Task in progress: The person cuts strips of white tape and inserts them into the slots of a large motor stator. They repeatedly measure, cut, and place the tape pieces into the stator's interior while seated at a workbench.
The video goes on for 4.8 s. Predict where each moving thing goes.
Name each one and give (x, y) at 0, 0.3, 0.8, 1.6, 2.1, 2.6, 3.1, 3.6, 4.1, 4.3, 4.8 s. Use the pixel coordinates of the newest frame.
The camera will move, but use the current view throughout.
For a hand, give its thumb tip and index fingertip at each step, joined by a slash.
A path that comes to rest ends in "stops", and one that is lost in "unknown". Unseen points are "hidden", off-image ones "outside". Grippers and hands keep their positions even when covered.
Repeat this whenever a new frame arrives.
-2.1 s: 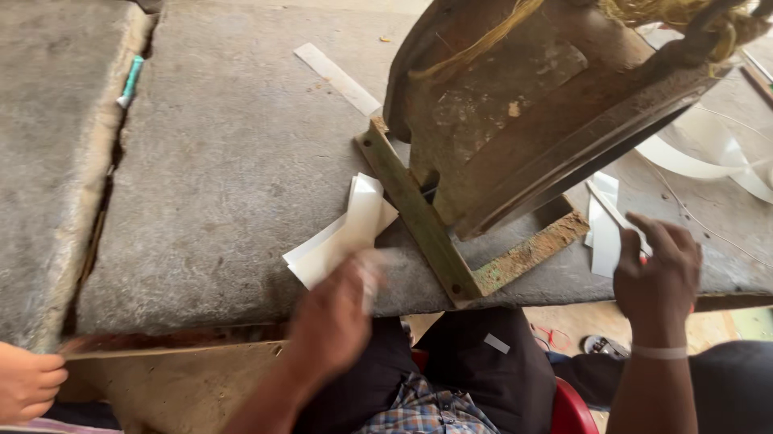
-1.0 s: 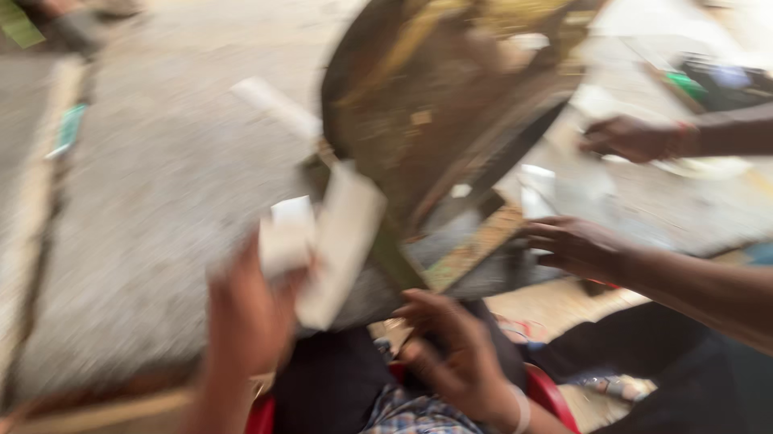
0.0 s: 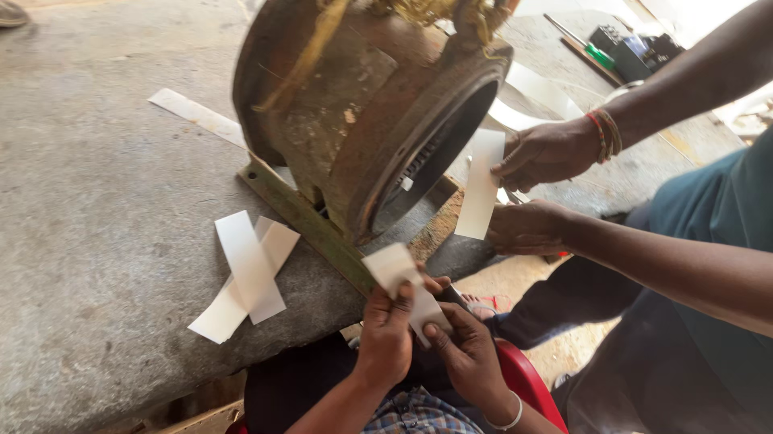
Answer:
red-handled scissors: (534, 247) (534, 247) (534, 247) (534, 284) (489, 369) (492, 375) (498, 376) (506, 383) (539, 295) (534, 227) (535, 225)
white tape strip: (405, 289) (414, 286) (414, 285) (429, 289) (446, 321) (454, 325) (461, 326) (466, 348) (458, 346) (450, 348) (400, 324)
white tape strip: (408, 287) (413, 287) (409, 282) (435, 283) (452, 319) (460, 324) (468, 325) (473, 348) (461, 347) (452, 348) (443, 318)
left hand: (408, 282)/(425, 269) (402, 270)/(412, 255) (411, 271)/(418, 259) (429, 301)/(430, 266) (445, 322)/(456, 300) (452, 328)/(463, 304) (458, 329)/(466, 305) (470, 347)/(478, 325) (460, 355)/(467, 339) (459, 353)/(461, 339) (412, 317)/(415, 310)
right hand: (430, 328)/(424, 314) (466, 339)/(451, 318) (463, 326)/(462, 323) (556, 318)/(551, 307) (498, 418)/(486, 403) (498, 422)/(487, 403) (506, 421)/(495, 406) (509, 426)/(503, 414) (552, 332)/(543, 317) (552, 263)/(558, 253) (454, 348)/(449, 310)

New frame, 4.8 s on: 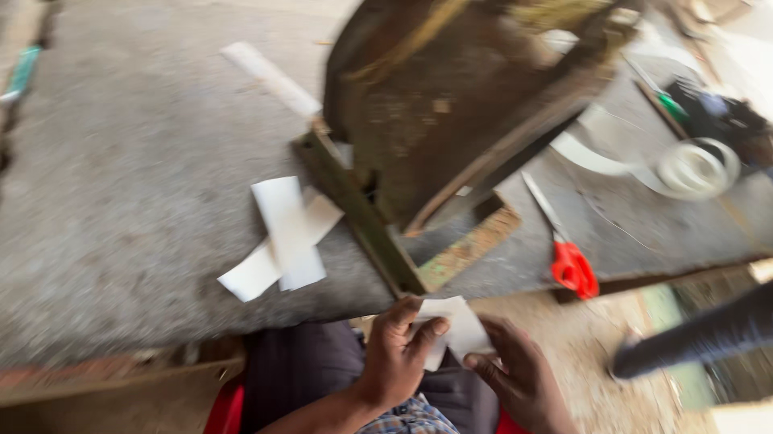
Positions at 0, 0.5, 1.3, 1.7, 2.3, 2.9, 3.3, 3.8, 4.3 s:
red-handled scissors: (563, 246) (563, 246) (563, 246) (563, 246) (563, 246) (563, 246) (580, 244) (581, 251) (496, 395)
white tape strip: (432, 328) (383, 328) (233, 267) (241, 292) (338, 296) (327, 334) (366, 362) (412, 388) (434, 379)
white tape strip: (466, 330) (666, 172) (575, 197) stops
white tape strip: (289, 233) (289, 233) (289, 233) (321, 232) (342, 291) (328, 319) (366, 337) (414, 361) (437, 358)
left hand: (447, 323)/(450, 317) (392, 327)/(397, 314) (238, 267)/(228, 235) (241, 273)/(243, 248) (347, 305)/(336, 265) (307, 325)/(323, 287) (376, 353)/(386, 318) (422, 403)/(434, 336) (445, 389)/(451, 338)
right hand: (475, 363)/(476, 325) (644, 217)/(680, 192) (306, 286)/(338, 244) (332, 261)/(345, 222) (368, 342)/(396, 301) (397, 377)/(388, 361) (589, 286)/(590, 278) (595, 287)/(610, 283) outside/(492, 420)

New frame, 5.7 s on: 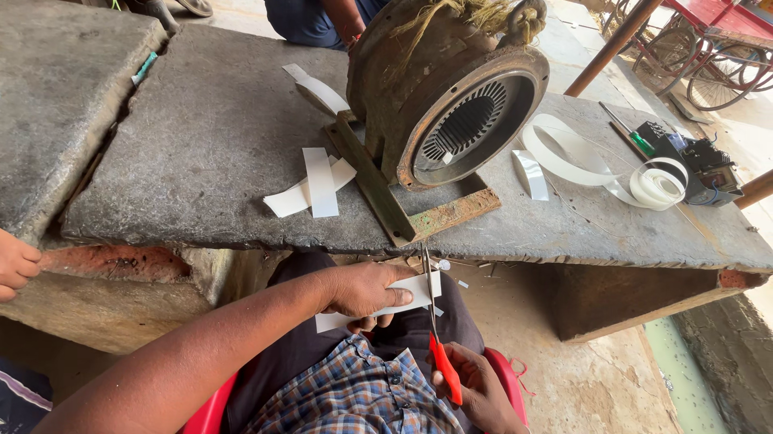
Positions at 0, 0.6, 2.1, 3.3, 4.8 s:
red-handled scissors: (436, 338) (544, 235) (525, 226) stops
white tape strip: (393, 298) (373, 305) (250, 212) (349, 240) (314, 238)
white tape strip: (399, 297) (373, 303) (528, 170) stops
white tape strip: (320, 182) (320, 182) (335, 179) (356, 232) (331, 234)
left hand: (409, 296)/(422, 275) (389, 305)/(393, 270) (244, 196)/(248, 188) (356, 237)/(364, 227) (298, 225)/(312, 207)
right hand: (431, 377)/(427, 365) (546, 263)/(550, 258) (336, 197)/(354, 165) (365, 286)/(366, 263) (372, 281)/(369, 273)

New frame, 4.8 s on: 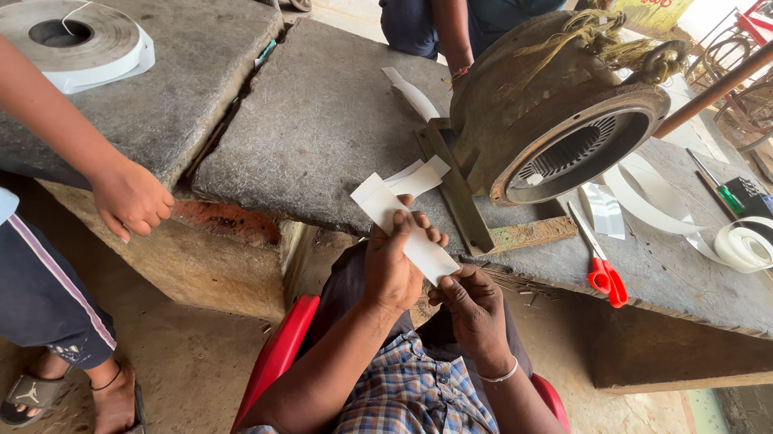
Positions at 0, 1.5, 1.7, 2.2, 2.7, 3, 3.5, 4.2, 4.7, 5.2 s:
red-handled scissors: (599, 260) (599, 251) (631, 280) (524, 365) (526, 361) (523, 362) (519, 359) (614, 262) stops
white tape strip: (405, 229) (470, 283) (471, 284) (490, 297) (496, 301) (496, 302) (492, 311) (505, 323) (459, 226) (324, 141)
white tape strip: (405, 229) (469, 284) (470, 285) (488, 297) (494, 301) (493, 302) (489, 311) (499, 327) (667, 203) (611, 209)
left hand: (399, 213)/(411, 200) (476, 287)/(491, 259) (476, 285)/(487, 260) (504, 300)/(511, 279) (510, 305)/(517, 288) (510, 306)/(515, 287) (511, 314)/(517, 308) (516, 321)/(516, 309) (470, 226)/(471, 214) (330, 137)/(334, 120)
right hand: (450, 282)/(446, 274) (599, 274)/(612, 284) (632, 298)/(635, 296) (520, 403)/(505, 385) (515, 393)/(502, 381) (511, 391)/(501, 380) (505, 390)/(499, 382) (620, 278)/(626, 275) (653, 244)/(667, 233) (463, 216)/(482, 183)

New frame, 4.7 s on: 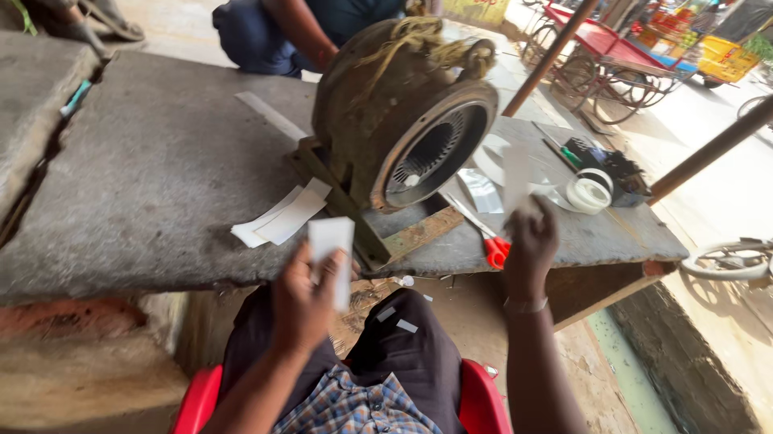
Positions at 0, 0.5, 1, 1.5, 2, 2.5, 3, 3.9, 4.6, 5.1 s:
red-handled scissors: (487, 236) (487, 236) (487, 236) (487, 236) (487, 236) (487, 236) (500, 244) (455, 363) (444, 363) (444, 364)
white tape strip: (331, 259) (127, 217) (207, 231) (311, 257) (291, 257) (303, 264) (370, 276) (400, 301) (406, 310) (408, 312)
white tape strip: (517, 181) (482, 193) stops
white tape strip: (294, 211) (294, 211) (297, 211) (306, 244) (290, 257) (301, 264) (373, 271) (406, 298) (413, 307) (415, 309)
left hand: (341, 256)/(341, 242) (131, 211)/(136, 190) (205, 216)/(221, 202) (305, 243)/(296, 217) (285, 237)/(299, 225) (289, 246)/(303, 236) (369, 284)/(375, 255) (401, 304)/(409, 277) (411, 310)/(413, 282) (412, 312)/(416, 283)
right hand: (514, 220)/(522, 207) (343, 242)/(351, 205) (324, 226)/(315, 216) (353, 301)/(351, 270) (350, 298)/(347, 275) (356, 308)/(352, 298) (521, 269)/(517, 259) (474, 406)/(446, 384) (461, 405)/(438, 378) (459, 406)/(438, 380)

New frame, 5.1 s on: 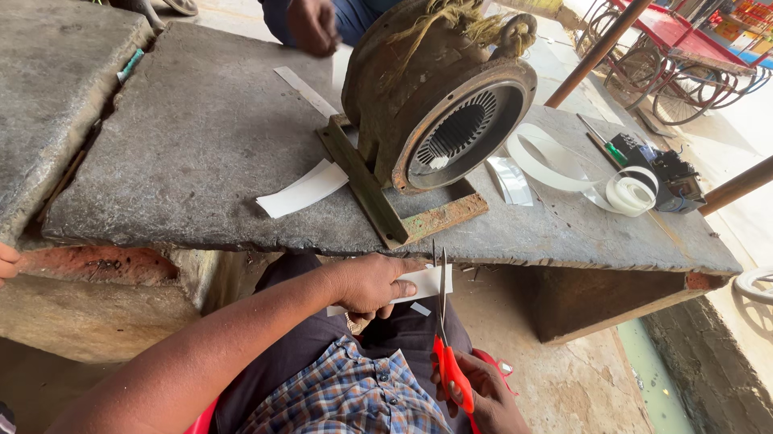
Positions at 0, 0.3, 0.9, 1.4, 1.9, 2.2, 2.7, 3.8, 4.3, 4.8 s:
red-handled scissors: (442, 342) (441, 342) (511, 222) (506, 212) stops
white tape strip: (411, 286) (405, 296) (415, 295) (409, 261) (490, 378) (457, 358) (410, 329) (333, 220) hidden hidden
white tape strip: (417, 283) (411, 293) (421, 292) (432, 279) (518, 147) (516, 160) stops
left hand: (414, 286)/(423, 260) (414, 294)/(423, 274) (424, 294)/(429, 278) (420, 259)/(425, 250) (430, 318)/(438, 267) (422, 364)/(437, 310) (369, 356)/(394, 319) (315, 201)/(321, 187) unknown
right hand: (450, 383)/(435, 356) (447, 380)/(435, 356) (522, 241)/(529, 237) (470, 271)/(460, 253) (537, 180)/(539, 154) (550, 165)/(569, 153) (289, 172)/(310, 135) (353, 260)/(361, 243) (357, 262)/(354, 253) (361, 269)/(357, 258)

